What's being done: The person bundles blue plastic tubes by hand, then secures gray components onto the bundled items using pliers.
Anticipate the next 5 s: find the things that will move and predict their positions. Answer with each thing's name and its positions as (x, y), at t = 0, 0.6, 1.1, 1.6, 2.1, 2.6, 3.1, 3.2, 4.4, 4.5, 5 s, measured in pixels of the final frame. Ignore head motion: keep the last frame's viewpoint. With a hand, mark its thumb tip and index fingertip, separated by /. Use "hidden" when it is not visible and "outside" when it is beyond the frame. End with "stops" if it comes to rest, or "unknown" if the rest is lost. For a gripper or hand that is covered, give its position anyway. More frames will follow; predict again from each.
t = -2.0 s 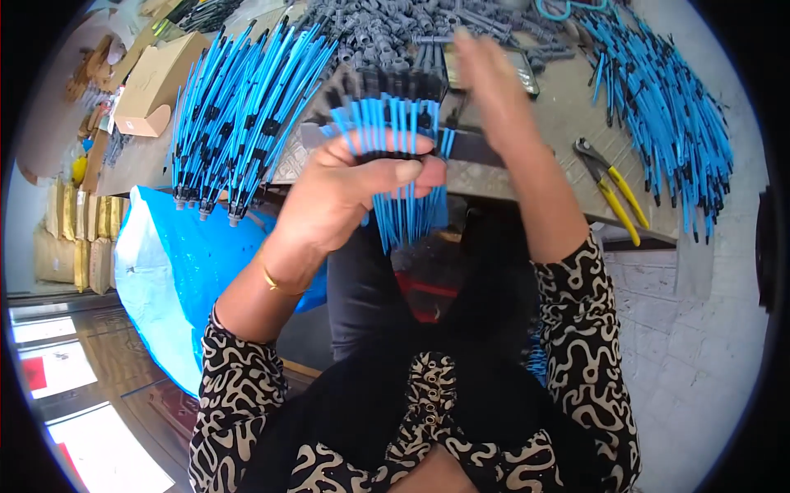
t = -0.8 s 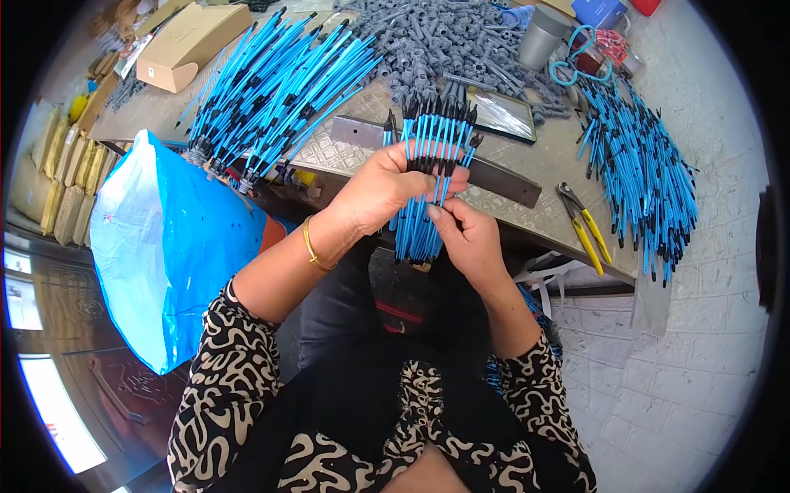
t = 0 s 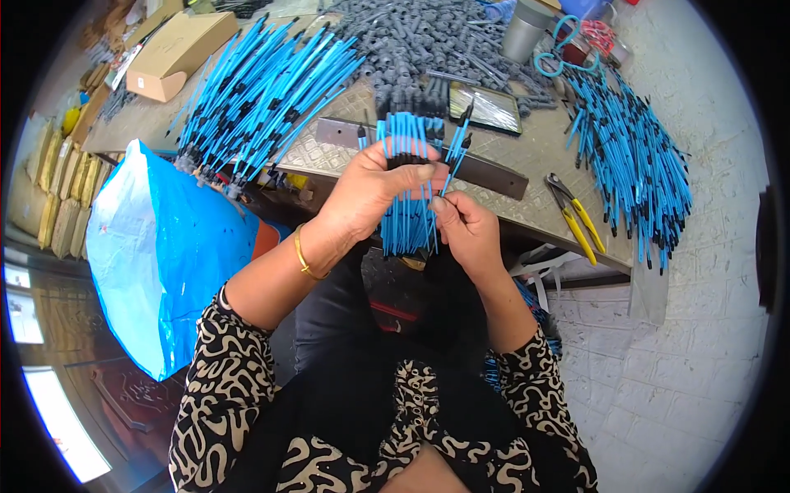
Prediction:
loose blue ribs with black tips: (456, 154) (572, 186) (567, 152) stops
thin metal wire: hidden hidden hidden hidden (431, 137) (430, 142) (434, 147) (433, 150) (427, 167) (424, 171) (418, 176)
left hand: (426, 171)/(436, 151) (405, 180)/(422, 161) (417, 187)/(431, 174) (411, 185)/(424, 171) (412, 183)/(423, 170) (412, 187)/(421, 176) (413, 192)/(425, 181) (414, 195)/(426, 184) (419, 204)/(435, 189) (419, 206)/(435, 190) (419, 211)/(438, 196)
right hand: (436, 202)/(432, 212) (608, 150)/(596, 158) (518, 100)/(519, 94) (485, 93)/(487, 92) (458, 153)/(455, 145) (463, 158)/(455, 142) (467, 161)/(470, 153) (466, 166)/(470, 160) (462, 179)/(461, 166) (461, 176)/(458, 165) (458, 180)/(451, 169)

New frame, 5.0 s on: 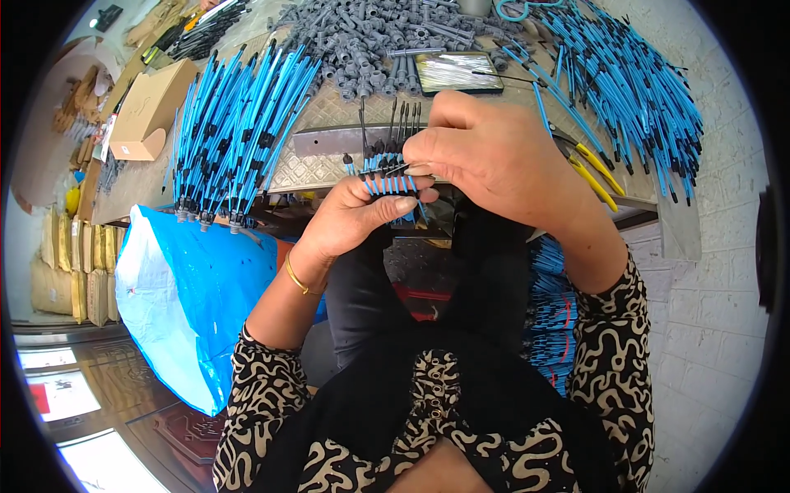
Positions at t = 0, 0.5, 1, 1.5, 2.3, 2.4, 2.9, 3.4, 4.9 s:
bundle of blue ribs with black joints: (391, 179) (397, 180) (395, 188) (393, 186) (393, 193) (393, 193) (392, 199) (396, 173) (381, 171)
thin metal wire: (393, 170) (399, 176) (381, 180) (372, 179) (375, 184) (375, 184) (381, 192) (391, 153) (379, 162)
left hand: (411, 203)/(427, 181) (393, 189)/(424, 186) (354, 177)/(412, 185) (360, 181)/(419, 189) (342, 192)/(378, 186) (343, 193)/(378, 188) (346, 193)/(379, 192) (414, 196)/(426, 186) (400, 196)/(413, 183)
right hand: (437, 163)/(424, 154) (446, 163)/(436, 161) (442, 176)/(388, 161) (429, 178)/(385, 165) (429, 181)/(381, 168) (431, 183)/(383, 167) (429, 190)/(387, 164) (434, 167)/(434, 144) (449, 140)/(437, 126)

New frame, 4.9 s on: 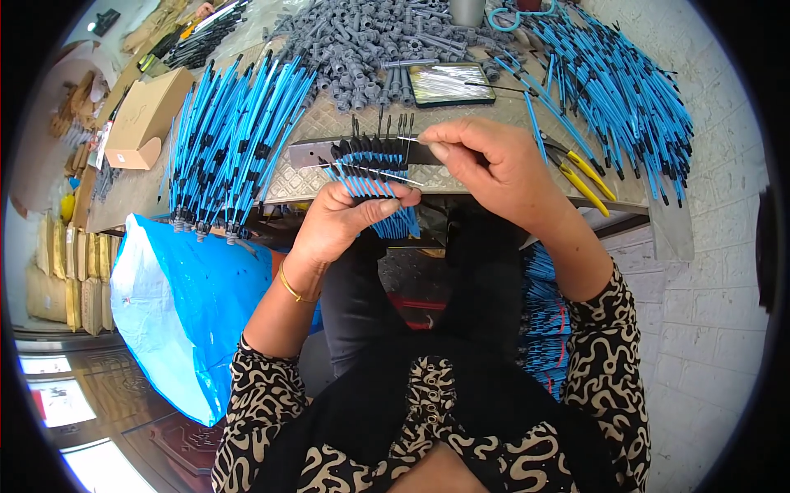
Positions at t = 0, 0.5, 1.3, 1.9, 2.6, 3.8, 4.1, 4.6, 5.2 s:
bundle of blue ribs with black joints: (377, 181) (379, 182) (386, 186) (389, 189) (390, 190) (390, 194) (399, 205) (385, 196) (379, 187)
thin metal wire: (375, 173) (379, 186) (387, 199) (389, 206) (395, 209) (400, 208) (415, 213) (385, 208) (371, 180)
thin metal wire: (407, 138) (404, 149) (410, 161) (408, 170) (401, 173) hidden hidden (392, 173) (374, 153)
left hand: (395, 206)/(408, 193) (403, 211)/(415, 200) (406, 220)/(420, 205) (408, 226)/(422, 213) (409, 228)/(421, 218) (410, 229)/(423, 217) (418, 231)/(432, 219) (406, 227)/(421, 215) (396, 218)/(410, 204)
right hand: (444, 151)/(432, 137) (442, 162)/(430, 149) (441, 179)/(424, 154) (425, 181)/(404, 157) (424, 184)/(406, 163) (400, 179)/(383, 165) (394, 168)/(394, 154) (423, 178)/(424, 164) (416, 125)/(408, 119)

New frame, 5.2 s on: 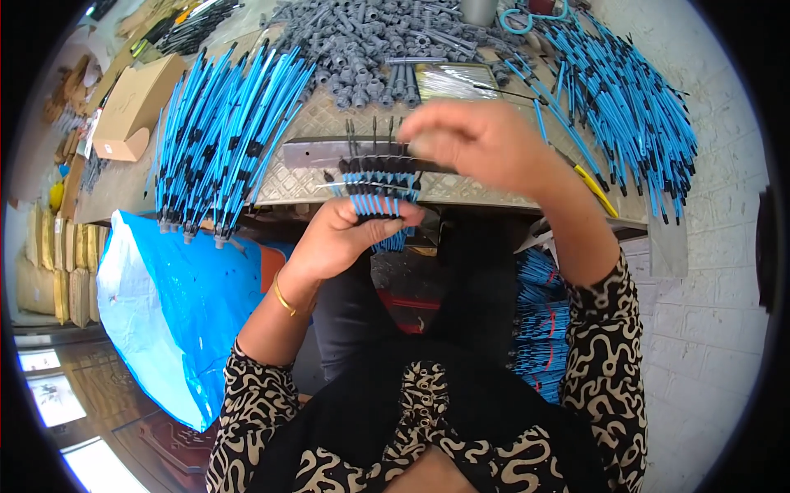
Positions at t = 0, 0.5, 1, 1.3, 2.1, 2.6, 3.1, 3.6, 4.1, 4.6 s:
bundle of blue ribs with black joints: (380, 194) (374, 194) (374, 193) (375, 190) (377, 189) (375, 189) (372, 187) (359, 183) (349, 184) (352, 190)
thin metal wire: (373, 186) (382, 199) (383, 198) (380, 188) (379, 193) (378, 194) (373, 195) (362, 189) (353, 192) (346, 194)
thin metal wire: (377, 157) (379, 162) (376, 162) (370, 150) (371, 150) (369, 152) (365, 151) (351, 148) (344, 151) (342, 152)
thin metal wire: hidden hidden hidden (443, 66) (441, 125) (423, 119) (397, 119) (376, 119) (350, 122) (375, 138)
left hand: (397, 227)/(413, 213) (395, 228)/(412, 214) (395, 230)/(411, 214) (396, 223)/(411, 211) (395, 225)/(410, 208) (396, 224)/(409, 211) (390, 223)/(405, 212) (371, 221)/(389, 213) (358, 227)/(378, 218) (355, 224)/(369, 216)
right hand: (427, 131)/(418, 124) (498, 72)/(504, 69) (456, 78)/(463, 77) (460, 82)/(456, 74) (479, 139)/(455, 122) (457, 132)/(435, 117) (424, 125)/(410, 116) (400, 123)/(392, 117) (360, 125)/(357, 120) (389, 141)/(384, 123)

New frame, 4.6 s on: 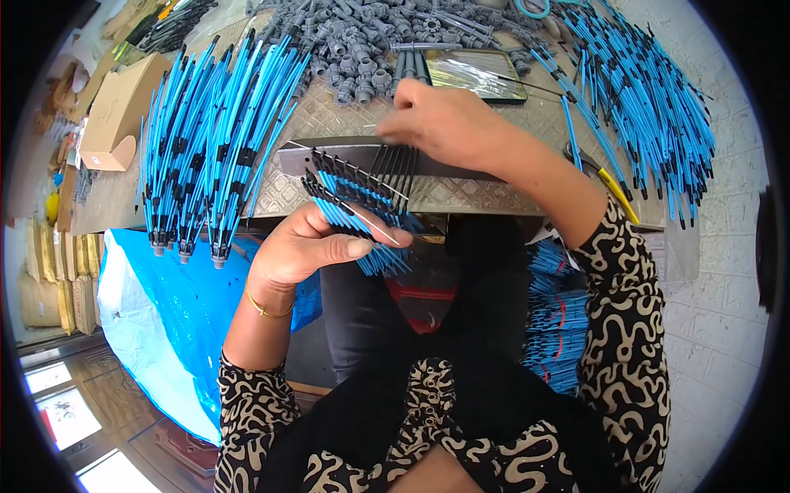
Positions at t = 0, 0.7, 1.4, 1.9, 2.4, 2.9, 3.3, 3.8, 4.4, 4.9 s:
bundle of blue ribs with black joints: (363, 205) (402, 321) (414, 340) (427, 320) (398, 298) (398, 289) (401, 280) (404, 284) (406, 287) (393, 287)
thin metal wire: (358, 216) (386, 379) (418, 386) (454, 280) (406, 230) (397, 233) (386, 223) (402, 221) (406, 222) (380, 220)
thin metal wire: (351, 166) (397, 344) (411, 362) (433, 276) (395, 237) (390, 241) (384, 231) (390, 228) (395, 231) (381, 226)
thin metal wire: (385, 141) hidden hidden hidden hidden (394, 349) (396, 344) (401, 345) (402, 343) (395, 346)
gray plastic hub: hidden hidden hidden hidden hidden hidden hidden (345, 82) (331, 115) (338, 246)
left hand: (370, 252)/(385, 238) (393, 376)/(411, 360) (421, 404)/(427, 379) (439, 336)/(433, 316) (383, 295)/(383, 277) (341, 263)/(346, 252) (312, 250)/(332, 237) (345, 86)/(333, 76) (332, 118)/(345, 98) (322, 233)/(341, 223)
right hand: (400, 144)/(394, 123) (452, 253)/(432, 239) (438, 362)/(414, 329) (399, 342)/(400, 305) (383, 293)/(381, 290) (379, 297)/(379, 294) (383, 286)/(382, 284) (385, 293)/(383, 287) (388, 297)/(386, 290) (376, 297)/(375, 290)

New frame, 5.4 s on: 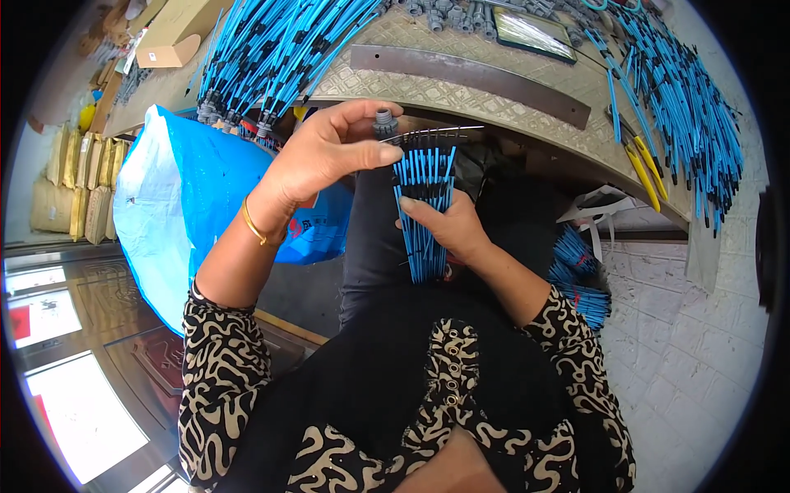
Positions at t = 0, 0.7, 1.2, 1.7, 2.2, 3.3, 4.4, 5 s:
bundle of blue ribs with black joints: (425, 200) (418, 200) (419, 204) (419, 206) (415, 209) (414, 213) (469, 213) (461, 221)
thin metal wire: (434, 129) (420, 130) (416, 135) (417, 136) (421, 140) (425, 142) (481, 130) (470, 148)
thin metal wire: (426, 136) (419, 139) (418, 141) (421, 141) (425, 144) (425, 152) (471, 125) (466, 154)
gray plastic hub: (385, 124) (376, 128) (379, 137) (388, 135) (391, 138) (390, 142) (446, 124) (445, 146)
left hand: (387, 138)/(400, 119) (386, 152)/(395, 122) (384, 163)/(392, 130) (389, 160)/(393, 120) (391, 164)/(401, 125) (401, 167)/(391, 135) (449, 152)/(463, 132) (444, 169)/(462, 149)
right hand: (404, 204)/(404, 201) (400, 206)/(399, 205) (404, 196)/(398, 209) (407, 191)/(396, 214) (408, 195)/(389, 197) (408, 203)/(400, 201) (468, 191)/(455, 191) (462, 200)/(438, 211)

